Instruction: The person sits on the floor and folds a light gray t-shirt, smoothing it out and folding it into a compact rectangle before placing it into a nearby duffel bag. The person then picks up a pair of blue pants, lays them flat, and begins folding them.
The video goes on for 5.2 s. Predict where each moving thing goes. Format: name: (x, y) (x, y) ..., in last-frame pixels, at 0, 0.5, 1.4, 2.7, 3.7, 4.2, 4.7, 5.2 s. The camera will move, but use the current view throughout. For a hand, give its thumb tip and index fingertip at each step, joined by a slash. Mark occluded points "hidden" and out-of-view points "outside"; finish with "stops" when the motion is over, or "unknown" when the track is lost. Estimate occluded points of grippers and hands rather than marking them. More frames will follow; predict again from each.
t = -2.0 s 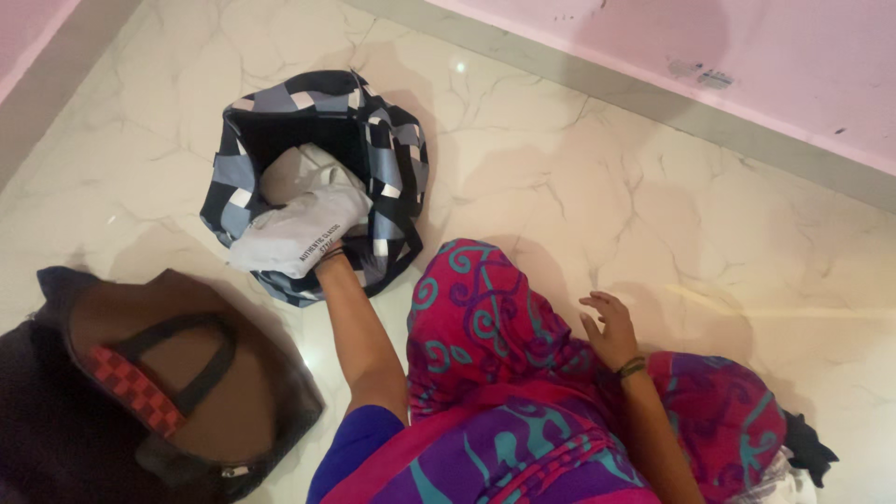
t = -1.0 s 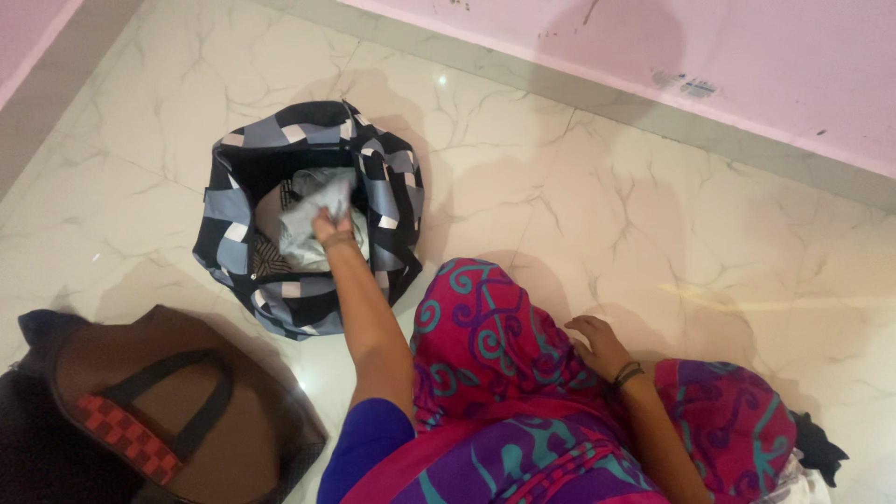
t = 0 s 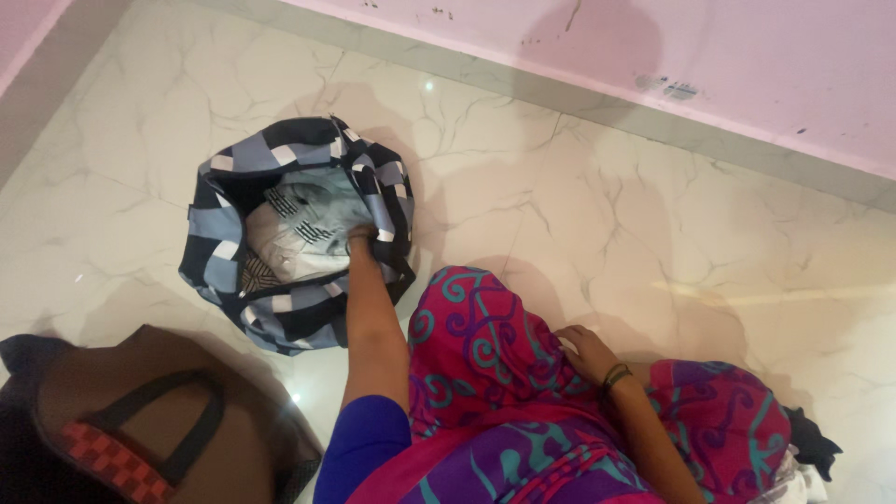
light gray t-shirt: (316, 210) (317, 202) (330, 201) (346, 192) (438, 233) stops
blue pants with yellow stripe: hidden outside outside outside outside outside (852, 303) (679, 276)
left hand: (379, 230)/(372, 232) (360, 189)/(351, 176) (368, 184)/(366, 188) (377, 202)/(357, 182) (555, 250)/(557, 247) (563, 268)/(564, 263) (550, 267)/(550, 263) (550, 269)/(550, 266)
right hand: (562, 347)/(556, 335) (568, 351)/(562, 337) (596, 343)/(616, 311) (597, 347)/(615, 315) outside outside (736, 330)/(741, 330) (629, 339)/(641, 317)

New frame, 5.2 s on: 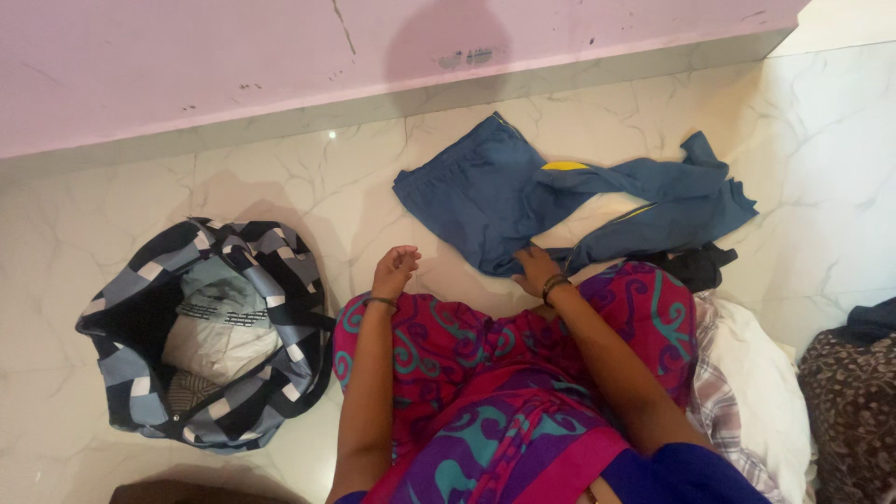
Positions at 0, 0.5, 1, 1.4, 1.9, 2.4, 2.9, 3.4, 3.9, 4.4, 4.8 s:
blue pants with yellow stripe: (525, 203) (506, 234) (507, 254) (514, 256) (503, 264) (451, 230) (449, 272) (444, 262) (453, 232) (466, 114) (442, 204)
left hand: (413, 254)/(414, 251) (430, 261)/(432, 257) (436, 263)/(434, 257) (451, 271)/(447, 263) (367, 226)/(376, 223) (285, 257)/(297, 234) (300, 258)/(303, 254) (255, 290)/(262, 274) (277, 228)/(293, 205) (272, 193)/(285, 172) (320, 227)/(323, 241)
right hand: (513, 277)/(514, 254) (479, 293)/(477, 291) (504, 291)/(512, 279) (507, 240)/(536, 219) (465, 267)/(462, 244) (563, 215)/(569, 204) (526, 302)/(522, 275) (551, 261)/(553, 247) (581, 180)/(585, 159) (653, 109)/(661, 82) (620, 224)/(632, 220)

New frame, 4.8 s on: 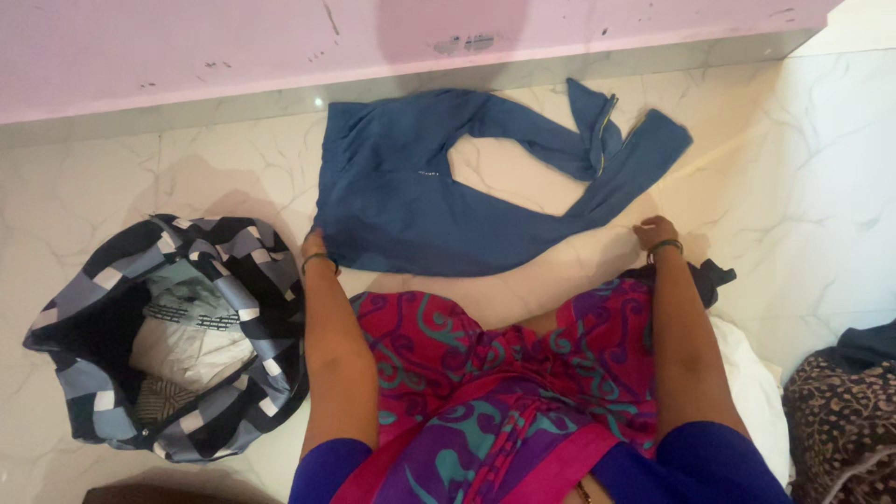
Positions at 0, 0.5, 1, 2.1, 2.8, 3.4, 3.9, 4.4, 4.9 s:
blue pants with yellow stripe: (441, 196) (437, 197) (436, 202) (433, 208) (431, 207) (434, 209) (427, 188) (435, 214) (439, 209)
left hand: (314, 222)/(318, 236) (339, 234)/(331, 251) (320, 244)/(325, 259) (316, 250)/(325, 259) (314, 252)/(325, 257) (310, 254)/(322, 253) (271, 202)/(268, 195) (311, 257)/(316, 257) (449, 241)/(420, 208)
right hand: (626, 222)/(639, 217) (610, 207)/(615, 187) (671, 183)/(680, 176) (677, 206)/(672, 208) (590, 211)/(603, 198) (709, 197)/(709, 195) (773, 144)/(765, 131) (724, 226)/(726, 232) (471, 238)/(496, 216)

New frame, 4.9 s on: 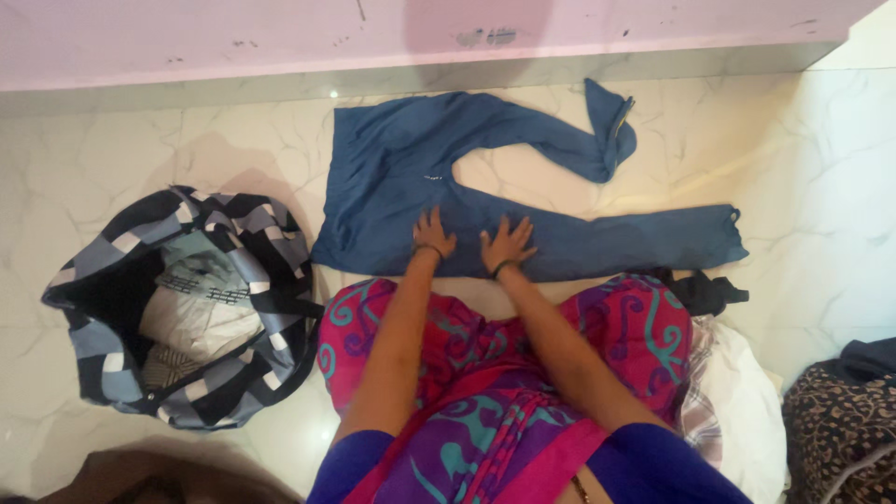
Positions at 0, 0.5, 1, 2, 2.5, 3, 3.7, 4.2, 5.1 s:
blue pants with yellow stripe: (451, 200) (447, 197) (439, 199) (445, 186) (462, 190) (454, 186) (430, 194) (423, 180) (430, 190)
left hand: (459, 233)/(432, 198) (430, 247)/(387, 216) (475, 251)/(430, 214) (496, 269)/(461, 216) (486, 246)/(457, 218) (501, 258)/(484, 224) (389, 223)/(352, 223) (392, 187)/(366, 177) (337, 263)/(322, 232)
right hand: (481, 231)/(507, 211) (520, 223)/(552, 202) (573, 203)/(611, 200) (634, 54)/(666, 17) (649, 258)/(668, 228) (610, 240)/(621, 207) (673, 233)/(715, 224) (677, 231)/(723, 224) (609, 196)/(634, 172)

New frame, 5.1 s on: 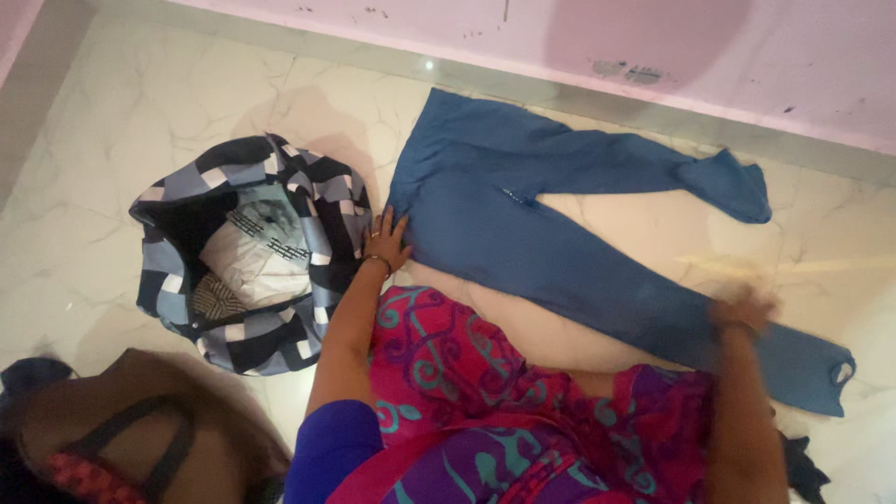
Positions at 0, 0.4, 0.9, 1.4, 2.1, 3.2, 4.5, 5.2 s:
blue pants with yellow stripe: (529, 213) (529, 213) (529, 213) (545, 224) (558, 219) (548, 250) (568, 233) (568, 244)
left hand: (409, 250)/(405, 215) (402, 230)/(386, 196) (403, 227)/(394, 194) (440, 270)/(437, 208) (553, 243)/(544, 208) (538, 290)/(520, 264) (538, 242)/(539, 232) (531, 253)/(538, 244)
right hand: (713, 281)/(751, 265) (484, 299)/(484, 269) (497, 301)/(495, 281) (516, 273)/(525, 244) (577, 280)/(597, 255) (746, 352)/(788, 342) outside (822, 303)/(874, 301)

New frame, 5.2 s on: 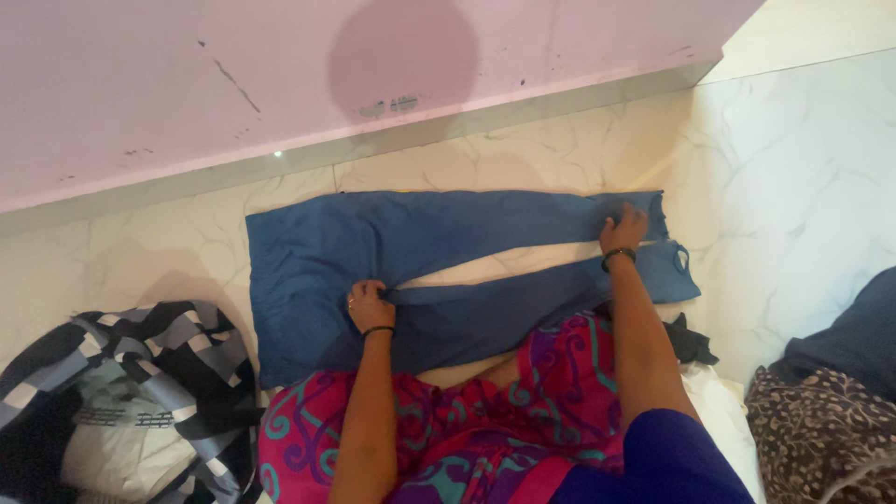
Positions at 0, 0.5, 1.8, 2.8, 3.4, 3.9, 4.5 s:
blue pants with yellow stripe: (395, 277) (414, 296) (394, 272) (389, 276) (382, 274) (381, 282) (390, 271)
left hand: (379, 298)/(380, 287) (336, 280)/(330, 269) (392, 278)/(353, 243) (384, 280)/(345, 244) (391, 275)/(348, 241) (367, 249)/(342, 227) (292, 250)/(253, 233)
right hand: (605, 212)/(631, 192) (601, 204)/(619, 185) (420, 240)/(416, 215) (563, 195)/(578, 170) (470, 220)/(476, 196) (445, 215)/(458, 192) (421, 250)/(422, 224)

